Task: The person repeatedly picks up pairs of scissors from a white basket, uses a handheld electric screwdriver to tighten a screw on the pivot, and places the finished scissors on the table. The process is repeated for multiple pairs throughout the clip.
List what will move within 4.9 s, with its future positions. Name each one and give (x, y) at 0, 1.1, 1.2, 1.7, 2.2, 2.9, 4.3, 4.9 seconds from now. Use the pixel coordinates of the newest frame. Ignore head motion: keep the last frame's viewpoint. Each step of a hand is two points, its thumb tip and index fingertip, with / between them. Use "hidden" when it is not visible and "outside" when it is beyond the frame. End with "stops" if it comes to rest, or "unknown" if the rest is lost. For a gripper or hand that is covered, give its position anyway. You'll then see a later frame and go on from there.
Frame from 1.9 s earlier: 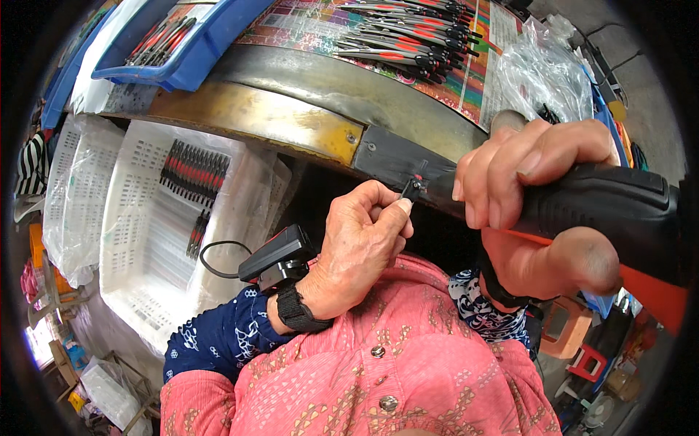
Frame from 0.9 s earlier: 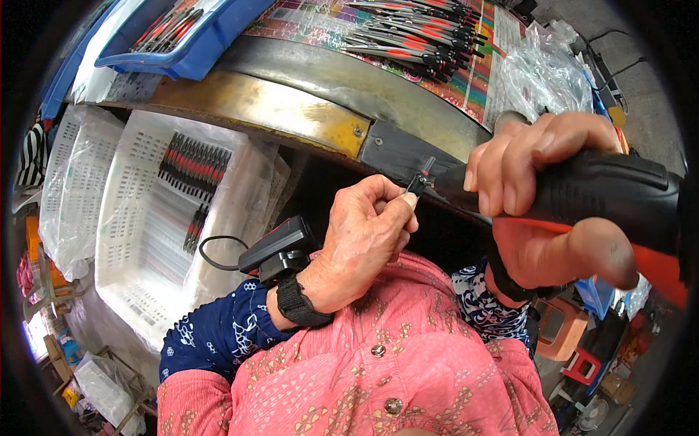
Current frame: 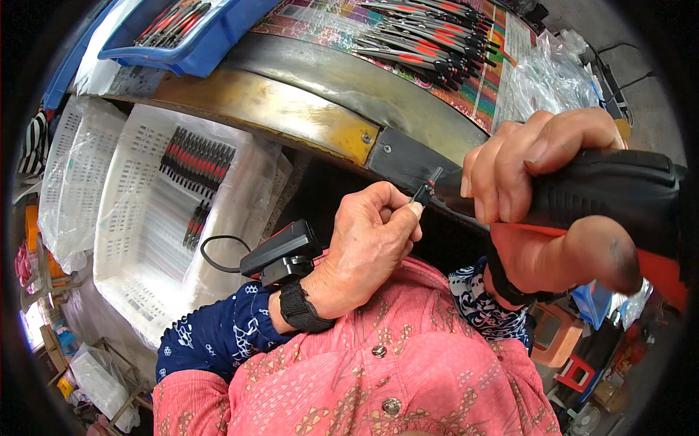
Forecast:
black and orange electric screwdriver: (579, 202) (607, 240) (616, 253) (630, 246) (632, 232) (626, 241) (584, 244) (585, 232)
grey, red and black drawing compass: (417, 199) (410, 202) (391, 177) (283, 45) stops
grey, red and black drawing compass: hidden hidden hidden (482, 45) (509, 64) (607, 80) (422, 209) (420, 204)
left hand: (418, 203)/(415, 217) (412, 205)/(403, 192) (395, 187)/(385, 166) (288, 49)/(281, 34) (412, 73)/(424, 54) (445, 58)/(454, 34) (420, 205)/(416, 210) (421, 204)/(417, 213)
right hand: (617, 332)/(550, 162) (633, 336)/(586, 155) (630, 351)/(605, 184) (638, 292)/(590, 176) (636, 260)/(592, 172) (641, 276)/(601, 184) (605, 330)/(565, 186) (608, 327)/(556, 167)

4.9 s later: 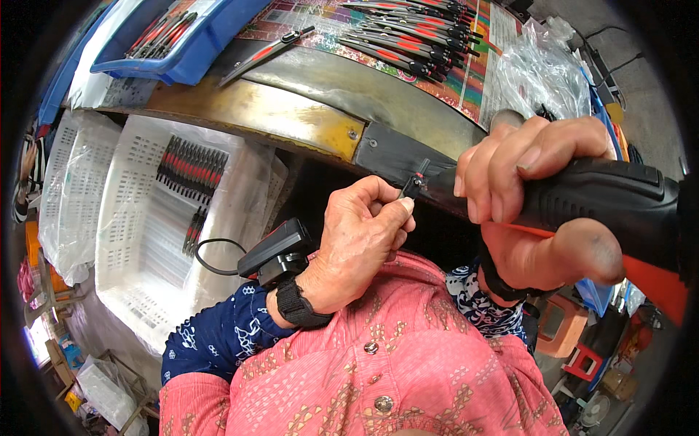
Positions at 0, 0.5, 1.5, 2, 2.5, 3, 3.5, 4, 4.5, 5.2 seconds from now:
black and orange electric screwdriver: (573, 207) (573, 201) (560, 178) (552, 167) (541, 150) (556, 162) (613, 223) (625, 208) (623, 200) (618, 223)
grey, red and black drawing compass: (405, 194) (406, 195) (403, 194) (404, 194) (403, 195) (406, 194) (309, 100) (293, 40) (272, 57) (272, 57)
grey, red and black drawing compass: (389, 56) (389, 56) (389, 56) (389, 56) (389, 56) (389, 56) (389, 56) (389, 56) (470, 54) (494, 130)
left hand: (411, 197)/(408, 206) (412, 199)/(409, 209) (414, 200)/(408, 207) (411, 197)/(407, 208) (411, 195)/(410, 208) (412, 202)/(408, 205) (322, 104)/(313, 83) (297, 44)/(300, 28) (388, 68)/(399, 56) (411, 137)/(413, 117)

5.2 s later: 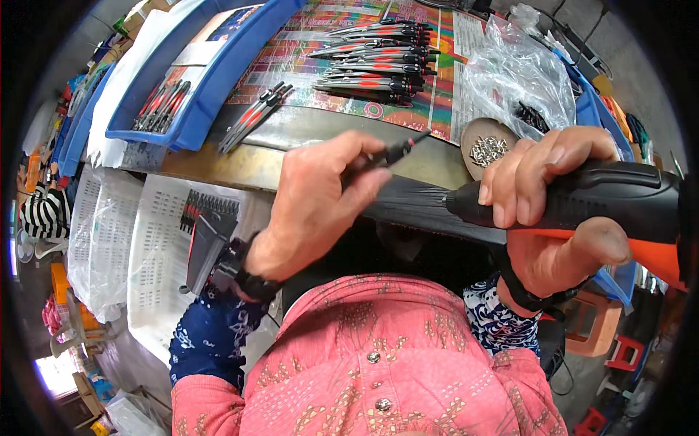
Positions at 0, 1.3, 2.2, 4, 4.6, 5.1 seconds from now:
black and orange electric screwdriver: (573, 207) (499, 213) (485, 206) (449, 177) (505, 201) (579, 205)
grey, red and black drawing compass: (366, 166) (381, 223) (380, 224) (377, 225) (367, 233) (266, 122)
left hand: (377, 172)/(375, 153) (389, 225)/(389, 234) (393, 226)/(390, 237) (391, 224)/(390, 237) (383, 233)/(374, 220) (279, 124)/(270, 117)
right hand: (627, 273)/(546, 152) (561, 305)/(468, 158) (555, 316)/(454, 154) (551, 272)/(413, 128) (618, 289)/(470, 129) (614, 254)/(526, 144)

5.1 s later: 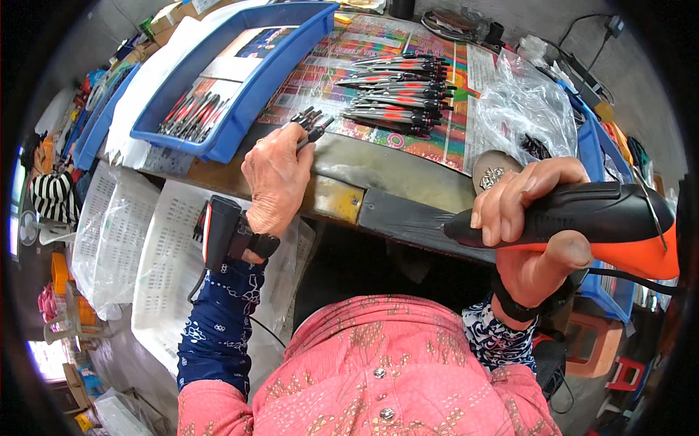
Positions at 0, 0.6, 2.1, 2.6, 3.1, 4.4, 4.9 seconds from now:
black and orange electric screwdriver: (568, 223) (577, 206) (552, 249) (520, 244) (501, 238) (497, 240) (485, 233)
grey, red and black drawing compass: (388, 124) (388, 124) (387, 237) (399, 246) stops
left hand: (308, 146)/(299, 139) (329, 119)/(330, 109) (396, 238)/(392, 223) (404, 246)/(402, 249) stops
right hand: (595, 256)/(528, 176) (587, 225)/(537, 174) (589, 318)/(531, 206) (558, 321)/(494, 204) (552, 316)/(479, 194) (574, 340)/(479, 192) (566, 329)/(465, 185)

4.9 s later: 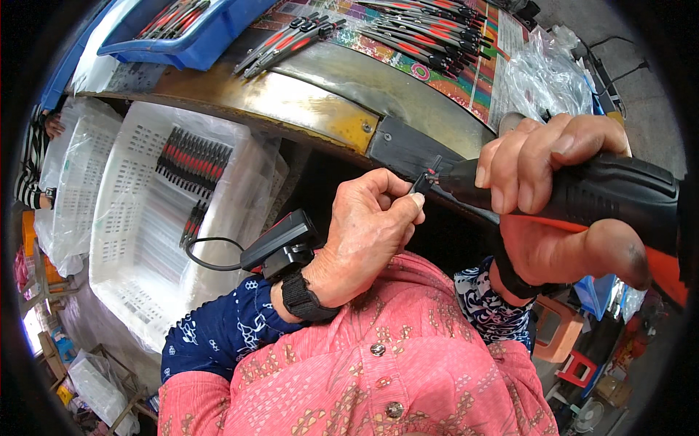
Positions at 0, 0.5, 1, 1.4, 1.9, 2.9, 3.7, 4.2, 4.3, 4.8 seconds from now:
black and orange electric screwdriver: (579, 201) (573, 171) (569, 164) (578, 183) (622, 224) (627, 213) (622, 230) (610, 247) (609, 247) (593, 223)
grey, red and black drawing compass: (413, 191) (414, 191) (415, 192) (413, 191) (318, 69) (307, 48) stops
grey, red and black drawing compass: hidden hidden hidden hidden hidden (437, 17) (445, 81) (414, 191) stops
left hand: (423, 196)/(418, 199) (420, 195)/(416, 202) (420, 194)/(416, 202) (420, 196)/(414, 196) (330, 75)/(324, 57) (451, 51)/(459, 37) (451, 92)/(456, 71) (420, 194)/(416, 190) (422, 193)/(419, 195) (422, 193)/(417, 197)
right hand: (631, 324)/(565, 138) (630, 308)/(540, 117) (631, 293)/(524, 104) (639, 260)/(517, 99) (653, 292)/(593, 158) (606, 227)/(597, 162) (632, 307)/(604, 193) (617, 333)/(589, 196) (615, 333)/(585, 193) (609, 316)/(568, 169)

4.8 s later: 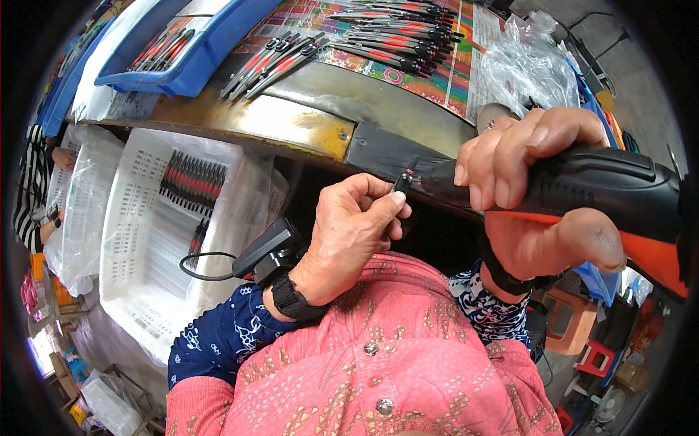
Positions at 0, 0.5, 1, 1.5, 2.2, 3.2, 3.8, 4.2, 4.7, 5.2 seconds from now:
black and orange electric screwdriver: (562, 194) (556, 190) (553, 182) (548, 173) (541, 176) (522, 147) (501, 134) (529, 157) (611, 200) (619, 193)
grey, red and black drawing compass: (396, 191) (396, 191) (399, 191) (399, 190) (398, 190) (398, 191) (398, 193) (398, 192) (285, 80) (275, 48)
left hand: (403, 193)/(400, 198) (403, 195)/(401, 199) (405, 196)/(403, 203) (406, 195)/(404, 202) (407, 194)/(404, 202) (406, 194)/(402, 203) (405, 192)/(401, 201) (403, 197)/(399, 202) (298, 79)/(290, 65) (281, 52)/(276, 43)
right hand: (596, 293)/(529, 143) (596, 296)/(525, 140) (594, 287)/(510, 129) (597, 291)/(512, 126) (609, 302)/(523, 127) (608, 277)/(491, 106) (604, 259)/(470, 79) (569, 204)/(465, 81) (639, 266)/(562, 128) (613, 218)/(560, 132)

